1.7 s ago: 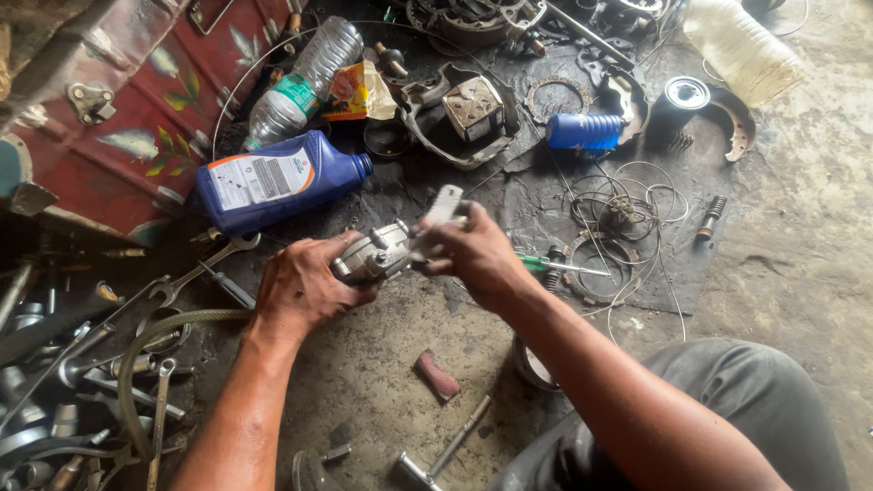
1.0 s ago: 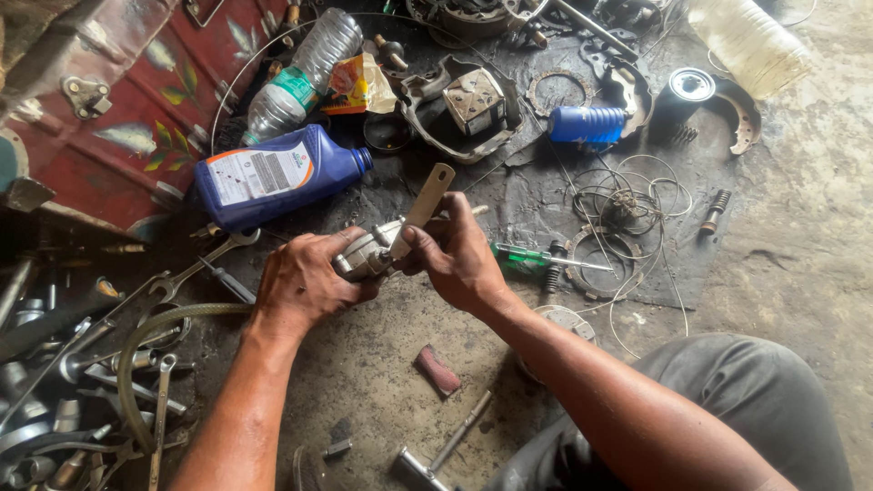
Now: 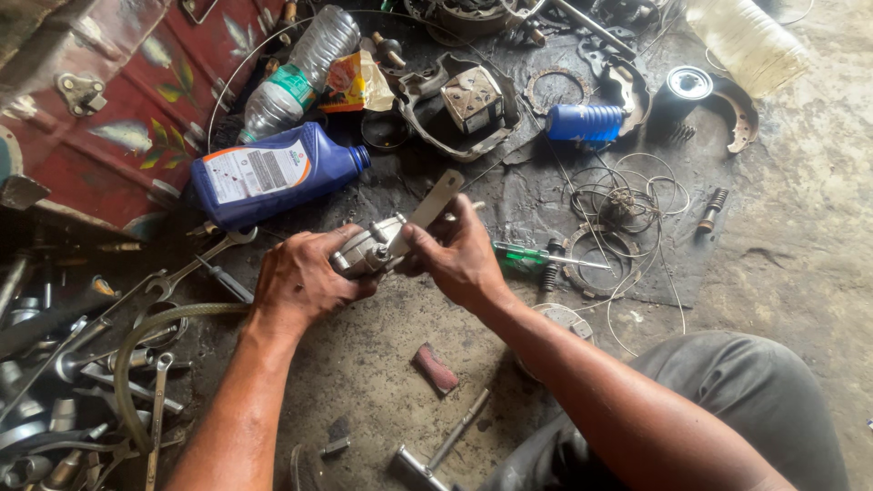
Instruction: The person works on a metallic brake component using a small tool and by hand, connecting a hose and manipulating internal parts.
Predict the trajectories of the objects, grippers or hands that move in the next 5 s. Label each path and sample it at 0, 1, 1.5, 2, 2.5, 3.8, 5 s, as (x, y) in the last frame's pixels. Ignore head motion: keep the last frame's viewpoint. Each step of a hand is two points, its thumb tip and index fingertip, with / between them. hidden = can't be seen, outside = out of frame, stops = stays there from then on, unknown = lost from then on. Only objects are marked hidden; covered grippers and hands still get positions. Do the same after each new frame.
flat metal blade: (428, 210) (449, 205) (448, 209) (417, 267) (429, 268) (442, 194) (384, 239)
left hand: (376, 284)/(354, 224) (383, 279)/(354, 223) (393, 268)/(367, 243) (383, 267)/(354, 227) (382, 272)/(349, 225) (389, 296)/(362, 239) (373, 289)/(365, 237)
right hand: (406, 227)/(424, 206) (422, 223)/(433, 212) (425, 223)/(423, 219) (400, 273)/(394, 264) (395, 269)/(394, 261) (431, 216)/(437, 195) (394, 254)/(396, 239)

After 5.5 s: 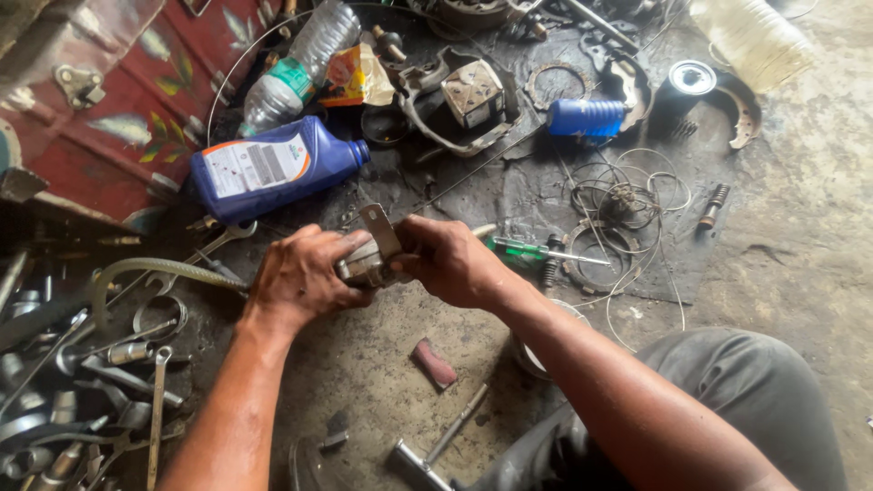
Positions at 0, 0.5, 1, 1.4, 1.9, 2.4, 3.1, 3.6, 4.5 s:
round metal housing with hoses: (368, 261) (370, 255) (377, 253) (385, 259) (382, 261) (384, 261) (380, 260) (390, 262) (376, 247)
flat metal blade: (382, 235) (372, 242) (464, 182) (393, 210) (386, 218) (386, 226) (380, 227) (427, 190) hidden
green-handled screwdriver: (547, 252) (547, 252) (547, 252) (547, 252) (547, 252) (547, 252) (547, 252) (547, 252) (734, 89)
left hand: (374, 283)/(365, 234) (377, 273)/(358, 238) (381, 303)/(360, 231) (381, 289)/(381, 234) (383, 289)/(379, 244) (392, 289)/(385, 229) (384, 296)/(379, 237) (390, 302)/(377, 237) (386, 287)/(357, 222)
right hand: (398, 259)/(397, 245) (408, 264)/(369, 228) (456, 222)/(451, 212) (402, 242)/(406, 220) (402, 247)/(405, 227) (405, 251)/(402, 239) (400, 260)/(398, 240) (416, 226)/(417, 218) (600, 187)/(600, 196)

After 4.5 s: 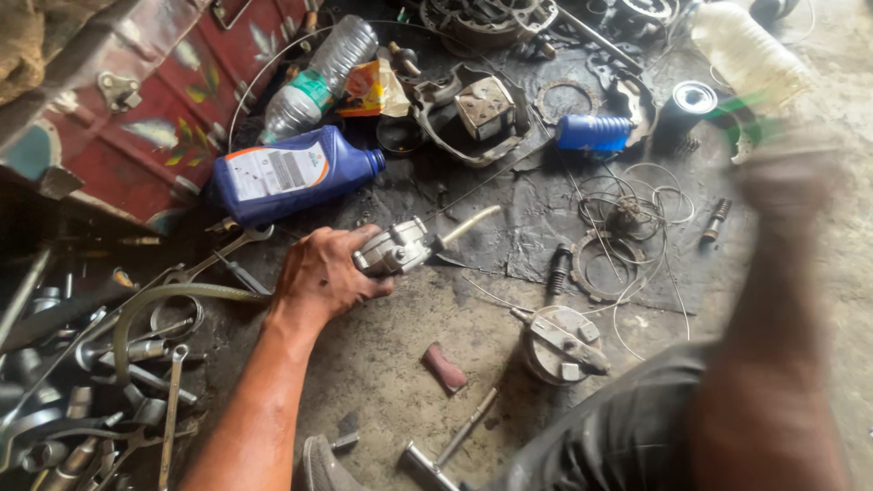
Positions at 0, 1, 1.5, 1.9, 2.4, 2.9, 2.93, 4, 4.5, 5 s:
flat metal blade: hidden (431, 243) (432, 237) (427, 246) (429, 248) (429, 251) (429, 249) (429, 242) (431, 243) (587, 180)
green-handled screwdriver: (737, 109) hidden hidden (655, 169) (655, 169) (655, 169) (655, 169) (655, 169) (655, 169) (639, 164)
right hand: (607, 200)/(607, 209) (444, 250)/(431, 232) (436, 249)/(430, 235) (437, 253)/(428, 244) (437, 258)/(431, 249) (438, 259)/(432, 253) (435, 257)/(431, 252) (432, 248)/(429, 249) (435, 248)/(429, 246) (643, 158)/(647, 156)

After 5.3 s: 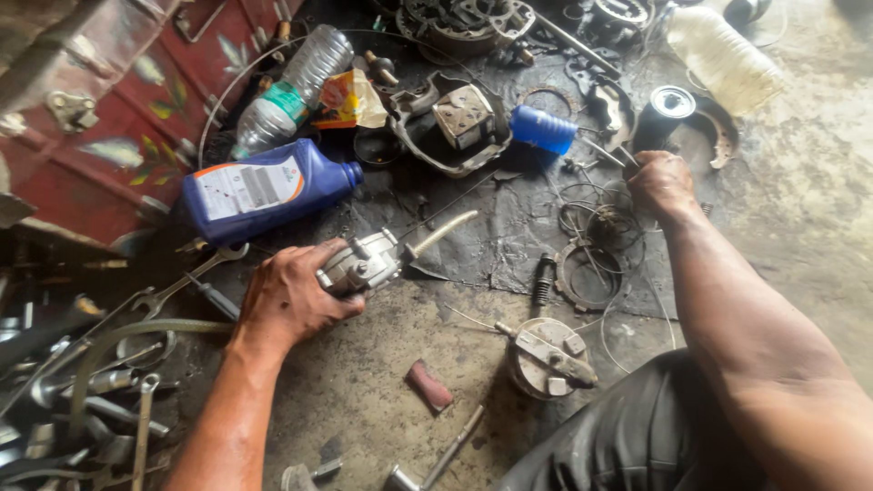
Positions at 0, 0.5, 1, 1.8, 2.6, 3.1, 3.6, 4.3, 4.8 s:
round metal housing with hoses: (360, 265) (357, 263) (356, 269) (366, 272) (367, 269) (363, 269) (367, 271) (402, 256) (367, 245)
flat metal blade: (628, 157) (589, 160) (444, 235) (417, 259) (407, 269) (392, 271) (396, 274) (414, 245) (434, 213)
green-handled screwdriver: (619, 164) (613, 167) (593, 167) stops
left hand: (367, 303)/(340, 241) (362, 302)/(340, 238) (366, 308)/(336, 244) (377, 313)/(344, 248) (388, 304)/(347, 254) (376, 291)/(345, 245) (379, 291)/(345, 250) (402, 281)/(377, 280) (396, 330)/(285, 155)
right hand: (632, 181)/(624, 172) (608, 181)/(603, 166) (442, 246)/(431, 223) (407, 262)/(407, 253) (397, 284)/(399, 280) (398, 292)/(400, 283) (398, 288)/(399, 275) (389, 280)/(417, 239) (411, 273)/(442, 202)

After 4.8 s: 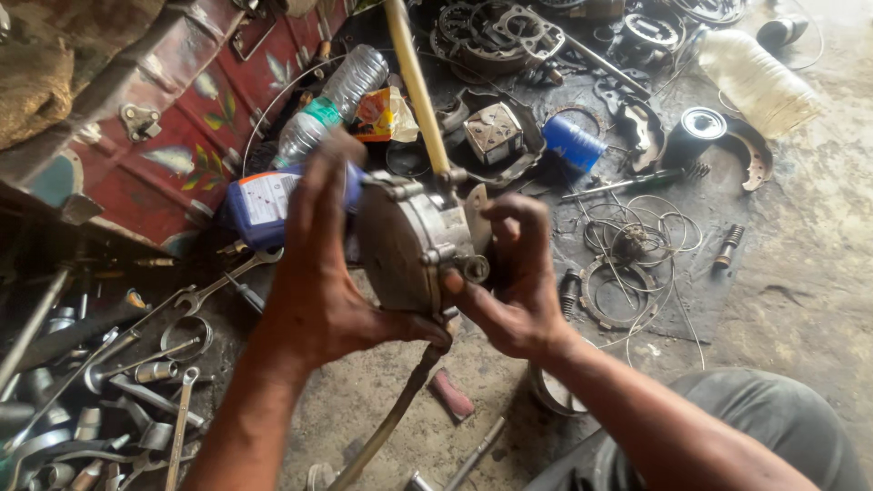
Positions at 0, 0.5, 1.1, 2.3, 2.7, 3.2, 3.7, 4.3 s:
round metal housing with hoses: (416, 245) (319, 248) (399, 249) (415, 261) (408, 265) stops
flat metal blade: (477, 218) (483, 210) (486, 205) (452, 253) (439, 263) (426, 250) (430, 250) (433, 245)
left hand: (440, 326)/(353, 160) (342, 308)/(219, 190) (344, 241)/(360, 241) (380, 241)/(385, 259) (374, 234)/(380, 258) (370, 238)/(376, 266) stops
right hand: (453, 274)/(485, 208) (502, 330)/(542, 145) (499, 216)/(491, 199) (451, 266)/(449, 252) (447, 278)/(441, 268) (429, 269)/(419, 252) (428, 274)/(423, 257) (430, 266)/(430, 261)

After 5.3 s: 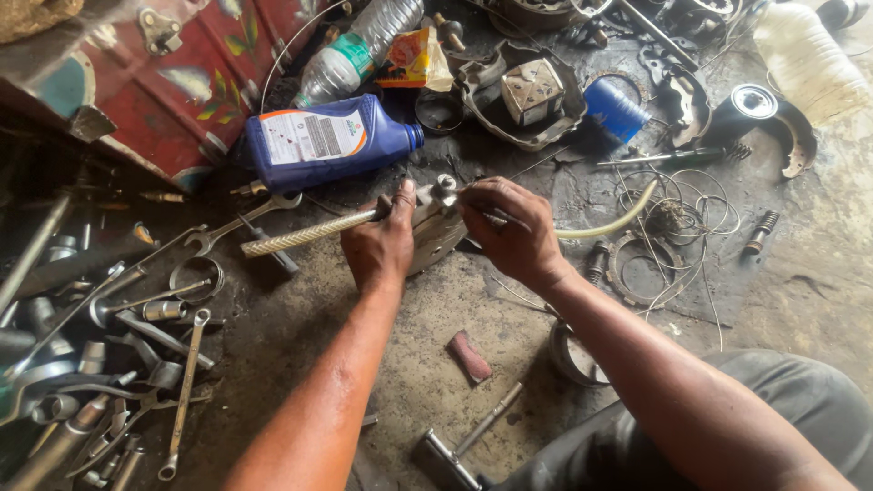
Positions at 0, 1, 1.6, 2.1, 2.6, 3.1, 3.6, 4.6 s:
flat metal blade: (491, 215) (490, 221) (494, 217) (485, 223) (486, 208) (494, 192) (490, 194) (463, 201)

